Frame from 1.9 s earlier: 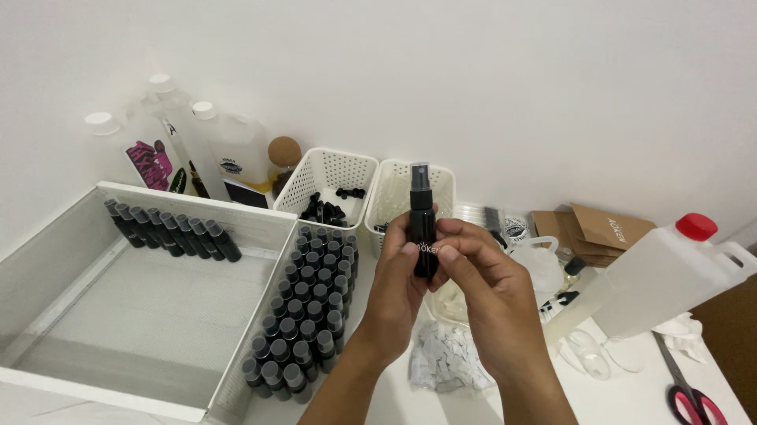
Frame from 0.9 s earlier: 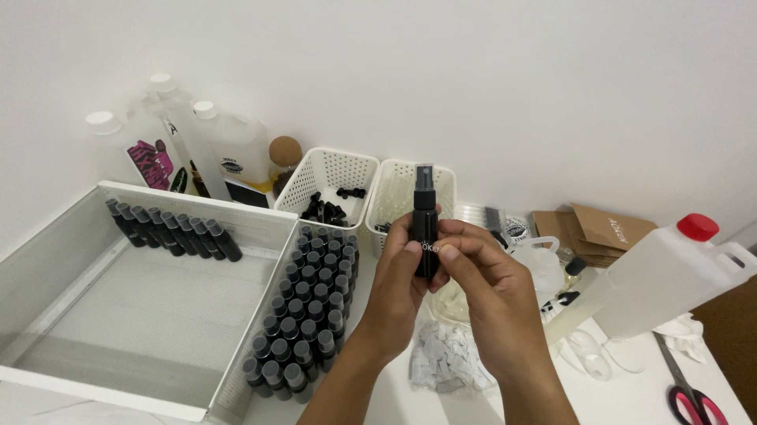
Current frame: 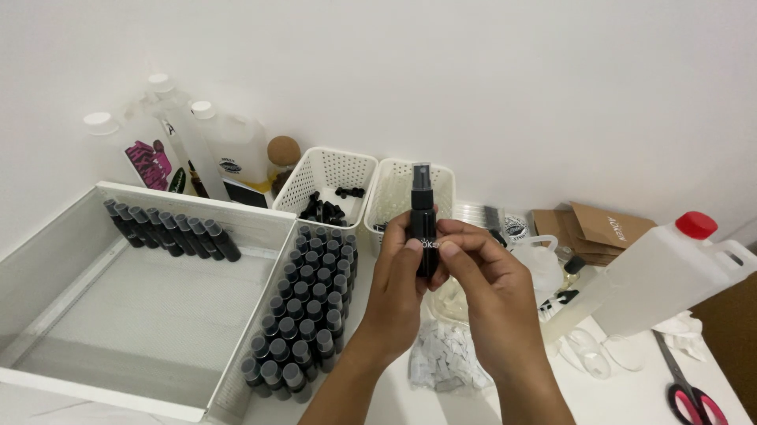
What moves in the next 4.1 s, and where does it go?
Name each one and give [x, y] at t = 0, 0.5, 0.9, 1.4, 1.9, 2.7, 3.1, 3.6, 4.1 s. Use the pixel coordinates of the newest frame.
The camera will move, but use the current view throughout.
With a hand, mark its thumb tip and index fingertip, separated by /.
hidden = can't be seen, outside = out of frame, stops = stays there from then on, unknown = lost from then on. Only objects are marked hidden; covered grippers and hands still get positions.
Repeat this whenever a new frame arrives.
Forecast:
black spray bottle: [422, 224] [424, 222] [427, 223] [431, 223] [446, 230] [449, 227] [452, 226] [458, 230] [464, 232]
left hand: [416, 245]/[434, 221] [417, 243]/[438, 213] [419, 245]/[441, 216] [420, 245]/[445, 215] [429, 253]/[460, 227] [435, 243]/[465, 209] [430, 241]/[454, 211] [431, 256]/[462, 209] [439, 246]/[470, 216]
right hand: [448, 248]/[438, 250] [445, 245]/[441, 250] [446, 243]/[442, 248] [442, 247]/[437, 237] [452, 257]/[451, 264] [452, 250]/[451, 269] [458, 246]/[448, 262] [460, 255]/[457, 268] [456, 260]/[461, 274]

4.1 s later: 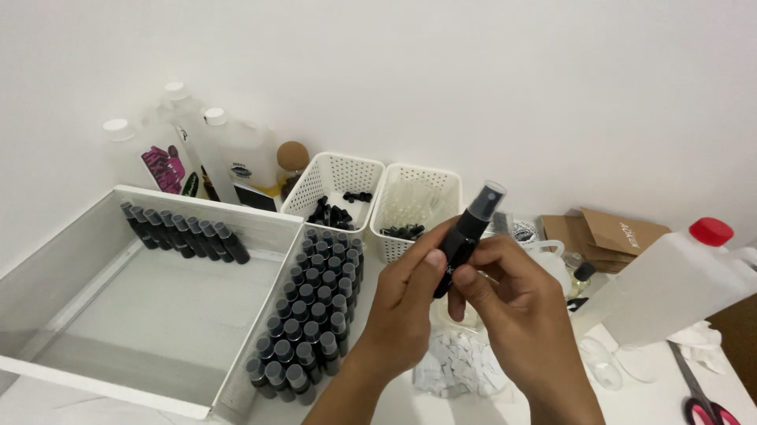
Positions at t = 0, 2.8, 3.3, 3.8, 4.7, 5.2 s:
black spray bottle: [466, 238] [118, 241] [125, 240] [119, 246] stops
left hand: [440, 253]/[472, 223] [124, 250]/[109, 236] [136, 249]/[112, 239] [120, 219]/[79, 208] [451, 402]/[448, 364] [452, 397]/[441, 351]

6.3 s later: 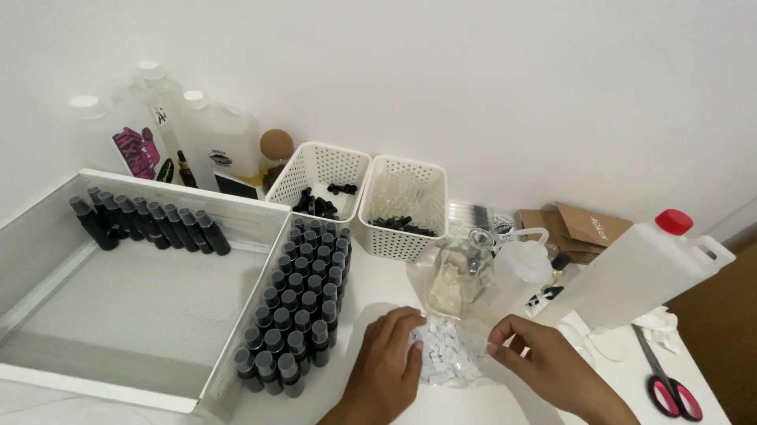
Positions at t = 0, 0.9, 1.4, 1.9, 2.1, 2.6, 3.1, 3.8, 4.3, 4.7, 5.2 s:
small clear sticker with white lettering: [483, 345] [456, 207] [459, 217] [444, 221] [444, 225] [444, 225] [443, 228] [443, 232] [451, 232] stops
left hand: [420, 345]/[426, 325] [441, 232]/[456, 203] [435, 242]/[459, 215] [422, 250]/[446, 221] [426, 249]/[446, 222] [423, 243]/[444, 219] [434, 238]/[445, 223] [435, 232]/[442, 233] [411, 233]/[411, 237] [392, 313]/[402, 312] [393, 283]/[396, 284]
right hand: [491, 348]/[494, 353] [462, 221]/[459, 216] [462, 228]/[462, 223] [450, 229]/[448, 226] [453, 232]/[449, 228] [450, 233]/[449, 226] [452, 234]/[446, 229] [450, 233]/[447, 241] [466, 232]/[458, 237] [473, 229]/[466, 235] [471, 230]/[465, 237]

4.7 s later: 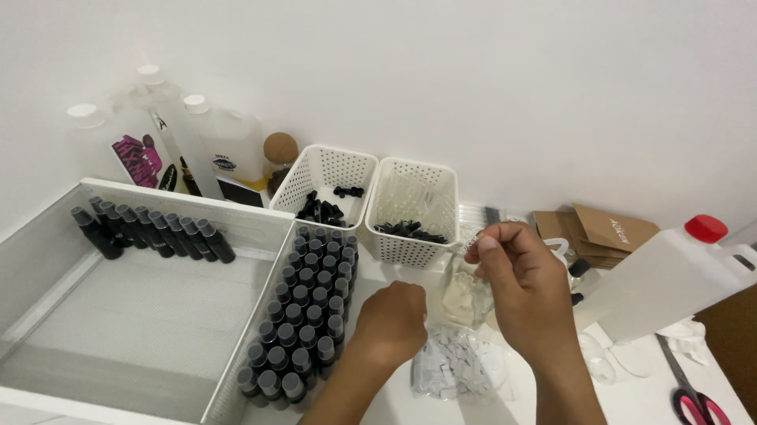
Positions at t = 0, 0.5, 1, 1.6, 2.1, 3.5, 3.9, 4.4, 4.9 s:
black spray bottle: [326, 355] [326, 355] hidden hidden hidden [341, 350] [347, 353] [436, 235] [410, 219]
small clear sticker with white lettering: [470, 242] [469, 246] [453, 247] [447, 248] [451, 249] [486, 244] [474, 210] [495, 191] [494, 193]
left hand: [402, 323]/[413, 321] [403, 291]/[405, 291] [435, 242]/[451, 280] [430, 246]/[432, 264] [441, 246]/[444, 257] [318, 333]/[325, 319] [334, 336]/[339, 310] [425, 246]/[414, 216] [413, 229]/[411, 212]
right hand: [488, 240]/[480, 246] [487, 241]/[480, 248] [475, 247]/[470, 254] [488, 242]/[468, 239] [464, 249]/[461, 253] [503, 238]/[502, 235] [472, 256]/[482, 220] [431, 265]/[489, 207] [460, 244]/[497, 207]

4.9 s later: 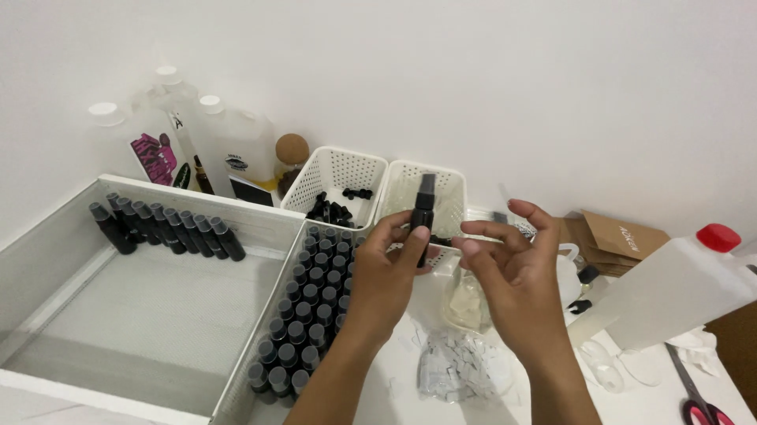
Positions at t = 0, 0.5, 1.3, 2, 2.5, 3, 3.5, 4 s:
black spray bottle: [422, 218] [421, 223] [447, 227] stops
small clear sticker with white lettering: [505, 195] [465, 237] [452, 249] stops
left hand: [424, 228]/[422, 213] [404, 228]/[429, 222] [436, 264]/[460, 227] [453, 256]/[466, 229] [453, 254]/[470, 233] [454, 249]/[470, 239] [451, 249]/[469, 240] [446, 248]/[462, 230]
right hand: [470, 244]/[508, 209] [478, 240]/[471, 237] [467, 249]/[463, 262] [466, 250]/[462, 266] [467, 249]/[463, 264] [465, 250]/[461, 263] [465, 247]/[460, 259] [470, 244]/[466, 250]

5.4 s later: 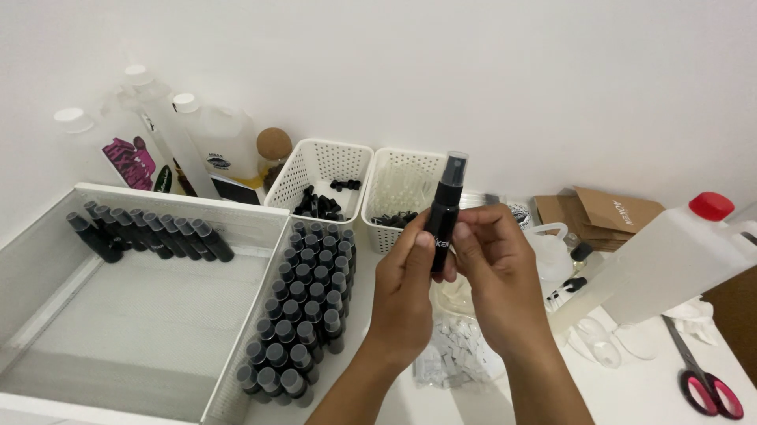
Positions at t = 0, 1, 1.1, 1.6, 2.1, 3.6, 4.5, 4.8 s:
black spray bottle: [446, 213] [449, 214] [448, 213] [453, 222] [455, 223] [447, 292] [111, 237] [115, 240]
left hand: [425, 234]/[452, 211] [416, 229]/[448, 217] [421, 230]/[451, 215] [432, 234]/[461, 215] [434, 236]/[469, 221] [463, 303]/[450, 255] [90, 244]/[97, 229] [93, 241]/[101, 227]
right hand: [459, 227]/[458, 226] [435, 244]/[456, 239] [432, 247]/[457, 238] [470, 233]/[469, 241] [469, 237]/[473, 242] [463, 310]/[466, 223] [501, 262]/[486, 219] [495, 261]/[482, 218]

